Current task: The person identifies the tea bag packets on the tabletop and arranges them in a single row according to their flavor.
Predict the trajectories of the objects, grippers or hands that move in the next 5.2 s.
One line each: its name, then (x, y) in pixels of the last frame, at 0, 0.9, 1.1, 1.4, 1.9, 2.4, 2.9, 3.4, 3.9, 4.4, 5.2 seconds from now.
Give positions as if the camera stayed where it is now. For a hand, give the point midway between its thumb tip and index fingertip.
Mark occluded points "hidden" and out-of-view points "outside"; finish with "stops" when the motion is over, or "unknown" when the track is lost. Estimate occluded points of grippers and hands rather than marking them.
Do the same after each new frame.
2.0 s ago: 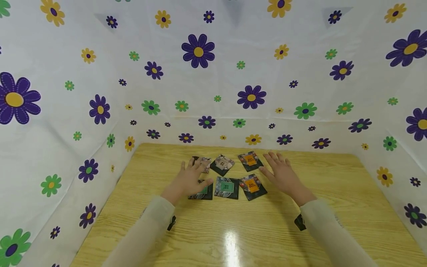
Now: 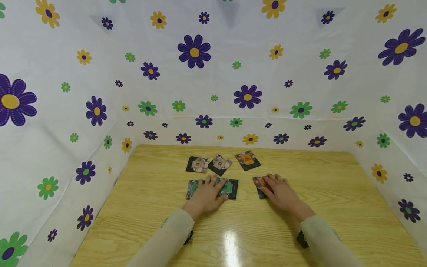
orange-label tea bag packet: (264, 187) (287, 187) stops
orange-label tea bag packet: (248, 160) (248, 160) (248, 160) (248, 160) (248, 160) (248, 160) (248, 160) (249, 162) (252, 168) (255, 174) hidden

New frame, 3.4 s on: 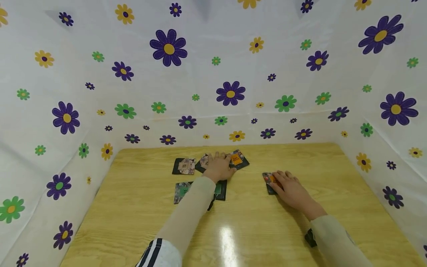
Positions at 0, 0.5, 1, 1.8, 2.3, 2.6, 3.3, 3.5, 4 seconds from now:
orange-label tea bag packet: (237, 159) (240, 166) (243, 172) hidden hidden hidden (254, 184) stops
left hand: (235, 160) (238, 166) (241, 171) unknown

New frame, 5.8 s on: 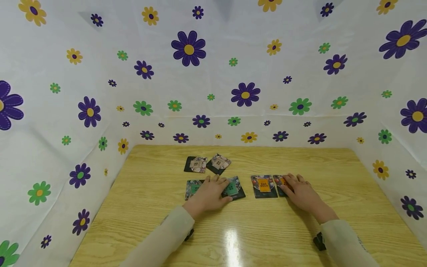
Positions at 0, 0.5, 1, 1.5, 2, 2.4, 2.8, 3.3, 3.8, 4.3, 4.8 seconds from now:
green-label tea bag packet: (197, 190) (197, 190) (197, 190) (197, 190) (197, 190) (197, 190) (197, 190) (198, 190) (203, 188) (206, 190) (211, 190)

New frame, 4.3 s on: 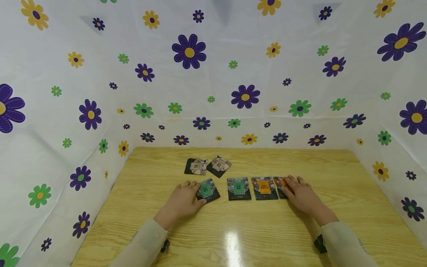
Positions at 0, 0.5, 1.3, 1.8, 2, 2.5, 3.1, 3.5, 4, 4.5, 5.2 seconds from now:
green-label tea bag packet: (207, 191) (211, 192) (216, 190) stops
beige-label tea bag packet: (195, 167) (195, 167) (195, 167) (195, 167) (196, 167) (195, 167) (194, 169) (192, 171) (186, 177) (186, 184) (187, 189)
left hand: (204, 190) (212, 189) (216, 187) (206, 171) (204, 167) (199, 167) (195, 166) (198, 167) (193, 174) (194, 180) (196, 184)

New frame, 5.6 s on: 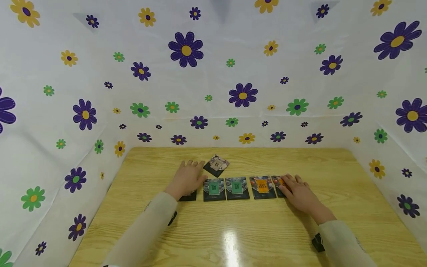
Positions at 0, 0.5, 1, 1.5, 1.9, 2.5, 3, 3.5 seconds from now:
beige-label tea bag packet: (216, 165) (217, 166) (202, 165) (186, 163) (175, 165) (164, 175) (161, 184) (162, 189)
left hand: (207, 168) (219, 164) unknown

